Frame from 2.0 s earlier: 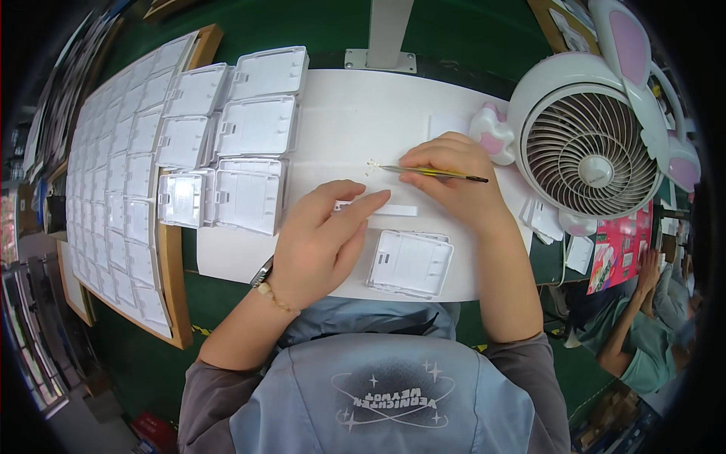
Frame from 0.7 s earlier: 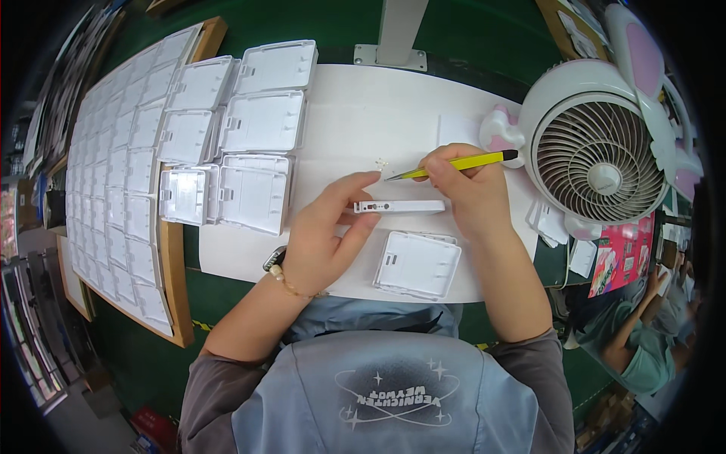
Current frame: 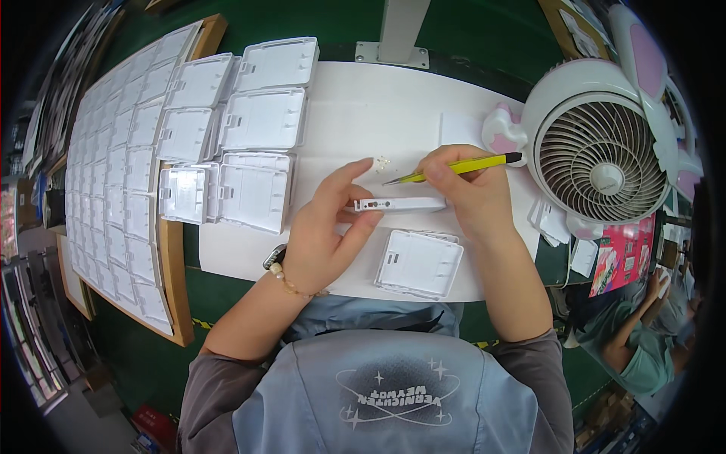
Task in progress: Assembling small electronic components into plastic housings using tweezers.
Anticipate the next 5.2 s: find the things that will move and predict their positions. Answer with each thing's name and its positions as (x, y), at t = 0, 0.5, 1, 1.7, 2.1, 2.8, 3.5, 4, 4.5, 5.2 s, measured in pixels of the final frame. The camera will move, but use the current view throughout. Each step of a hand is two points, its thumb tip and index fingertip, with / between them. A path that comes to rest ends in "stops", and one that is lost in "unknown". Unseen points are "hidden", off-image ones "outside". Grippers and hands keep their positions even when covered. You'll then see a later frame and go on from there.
yellow tweezers with black end: (454, 168) (443, 178) (443, 181) (437, 185) (438, 184) (453, 175) (444, 175) (450, 179) (451, 178) (441, 177)
left hand: (374, 213)/(373, 176) (367, 206)/(371, 186) (353, 207)/(370, 160) (359, 208)/(362, 206) (356, 210)/(358, 207) (358, 219)/(363, 215) (353, 224)/(369, 212) (357, 214)/(368, 204) (355, 216)/(371, 202) (353, 210)/(372, 197)
right hand: (422, 170)/(421, 168) (410, 186)/(409, 177) (412, 197)/(408, 186) (401, 207)/(400, 194) (402, 207)/(399, 192) (424, 183)/(431, 170) (415, 184)/(421, 169) (420, 187)/(425, 170) (421, 184)/(427, 167) (413, 185)/(418, 168)

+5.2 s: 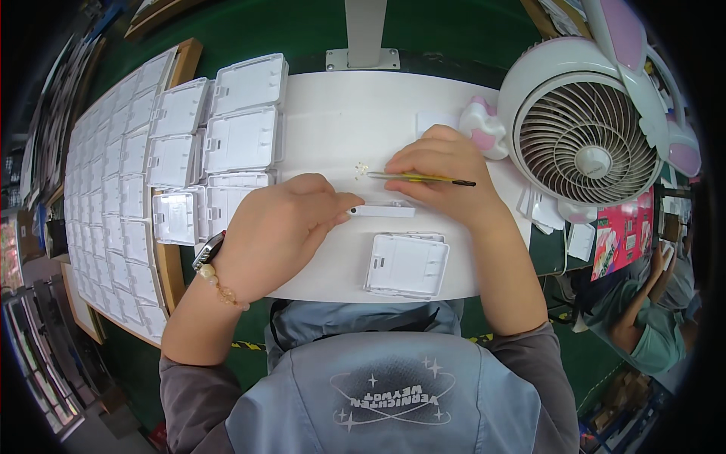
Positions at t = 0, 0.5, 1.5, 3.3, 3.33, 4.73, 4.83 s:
yellow tweezers with black end: (422, 177) (421, 175) (430, 159) (422, 189) (424, 189) (458, 145) (456, 144)
white plastic housing: (381, 210) (381, 210) (375, 202) (370, 208) (371, 208) (404, 251) (420, 271)
left hand: (335, 220)/(353, 205) (335, 220)/(353, 205) (344, 217)/(354, 179) (338, 211)/(342, 208) (339, 211)/(343, 209) (343, 285)/(362, 271) (367, 307)/(388, 298)
right hand: (395, 188)/(397, 170) (393, 184)/(397, 169) (401, 157)/(397, 164) (387, 211)/(384, 200) (386, 211)/(383, 200) (423, 149)/(421, 134) (423, 142)/(420, 129)

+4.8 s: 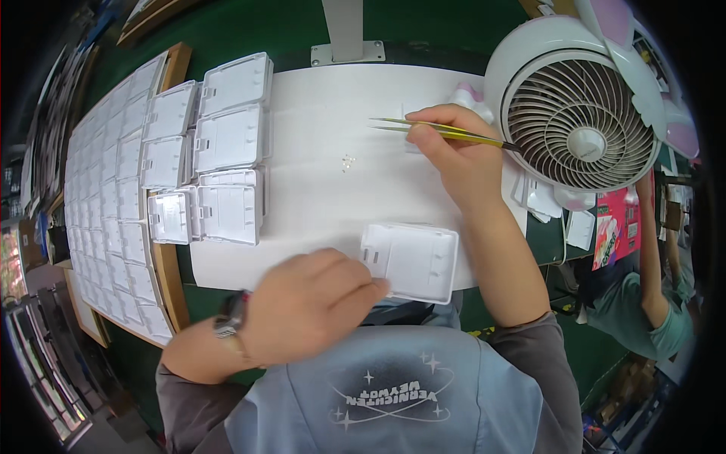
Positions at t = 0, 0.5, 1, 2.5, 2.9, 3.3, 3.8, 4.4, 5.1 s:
yellow tweezers with black end: (445, 133) (445, 134) (411, 158) (429, 163) (419, 172) (416, 169) (414, 170) (435, 149) (438, 148)
white plastic housing: (227, 212) (227, 212) (227, 212) (352, 208) (352, 209) (353, 208) (353, 208) (367, 188) (365, 192)
left hand: (357, 299)/(378, 289) (273, 221)/(291, 192) (210, 164)/(218, 151) (321, 223)/(334, 205) (319, 222)/(335, 205) (321, 223)/(334, 205) (314, 220)/(335, 198) (347, 210)/(349, 170) (349, 210)/(354, 167)
right hand: (411, 132)/(407, 119) (412, 135)/(410, 120) (384, 167)/(388, 155) (396, 170)/(402, 159) (392, 183)/(393, 168) (389, 181)/(388, 164) (386, 182)/(387, 168) (402, 153)/(400, 155) (406, 151)/(402, 153)

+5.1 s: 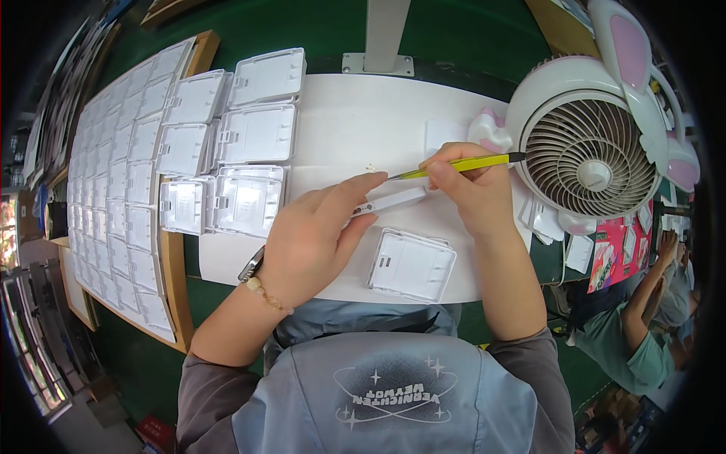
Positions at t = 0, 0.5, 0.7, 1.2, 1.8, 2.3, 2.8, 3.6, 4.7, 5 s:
yellow tweezers with black end: (457, 166) (433, 190) (433, 191) (431, 197) (432, 197) (430, 196) (445, 176) (430, 176) (427, 178) hidden
white plastic housing: (386, 201) (377, 208) (378, 208) (376, 213) (381, 212) (377, 211) (380, 208) (380, 221) (386, 213) (386, 213)
left hand: (368, 217)/(378, 176) (363, 219)/(365, 184) (364, 219)/(365, 191) (353, 221)/(364, 210) (349, 214)/(352, 210) (349, 215)/(352, 211) (348, 213)/(353, 209) (351, 261)/(369, 234) (340, 229)/(356, 211) (343, 228)/(357, 212)
right hand: (427, 165)/(422, 167) (398, 208)/(393, 193) (396, 210)/(391, 195) (397, 214)/(394, 201) (397, 219)/(394, 204) (393, 215)/(389, 200) (409, 193)/(402, 177) (401, 181)/(406, 169) (397, 184)/(399, 171) unknown

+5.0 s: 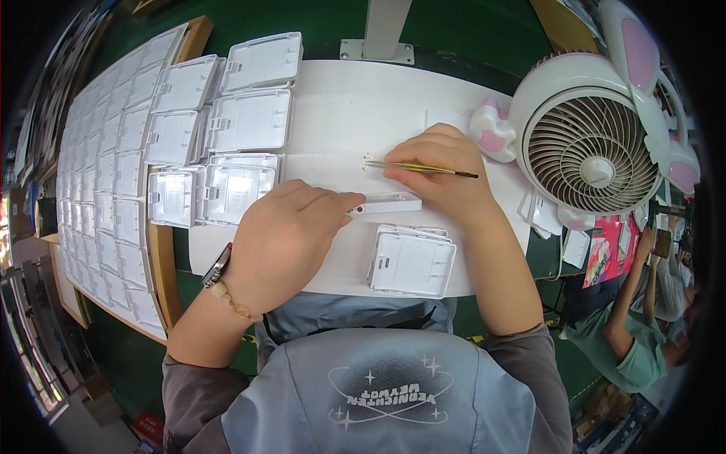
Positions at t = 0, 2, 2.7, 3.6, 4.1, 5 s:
yellow tweezers with black end: hidden (410, 171) (407, 169) (440, 153) (433, 164) (431, 166)
white plastic housing: (385, 204) (383, 207) hidden (382, 186) stops

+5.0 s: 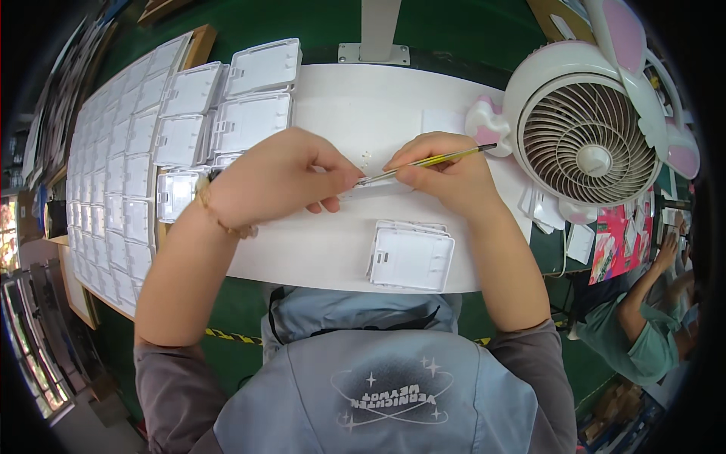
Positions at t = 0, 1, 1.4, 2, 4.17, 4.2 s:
yellow tweezers with black end: (429, 162) (455, 142) (579, 354) (413, 259) (583, 234) (585, 232)
white plastic housing: (378, 186) (378, 186) (401, 186) hidden hidden hidden
stack of white plastic housings: (411, 255) (411, 255) (411, 255) (396, 248) (585, 211) (587, 210)
left hand: (350, 177)/(353, 180) (351, 185)/(350, 185) (355, 231)/(366, 212) (357, 286)/(370, 252) (286, 206)/(308, 181) (290, 211)/(312, 186)
right hand: (396, 178)/(393, 167) (418, 153)/(412, 131) (576, 355)/(558, 340) (412, 286)/(396, 240) (574, 227)/(580, 232) (576, 224)/(581, 230)

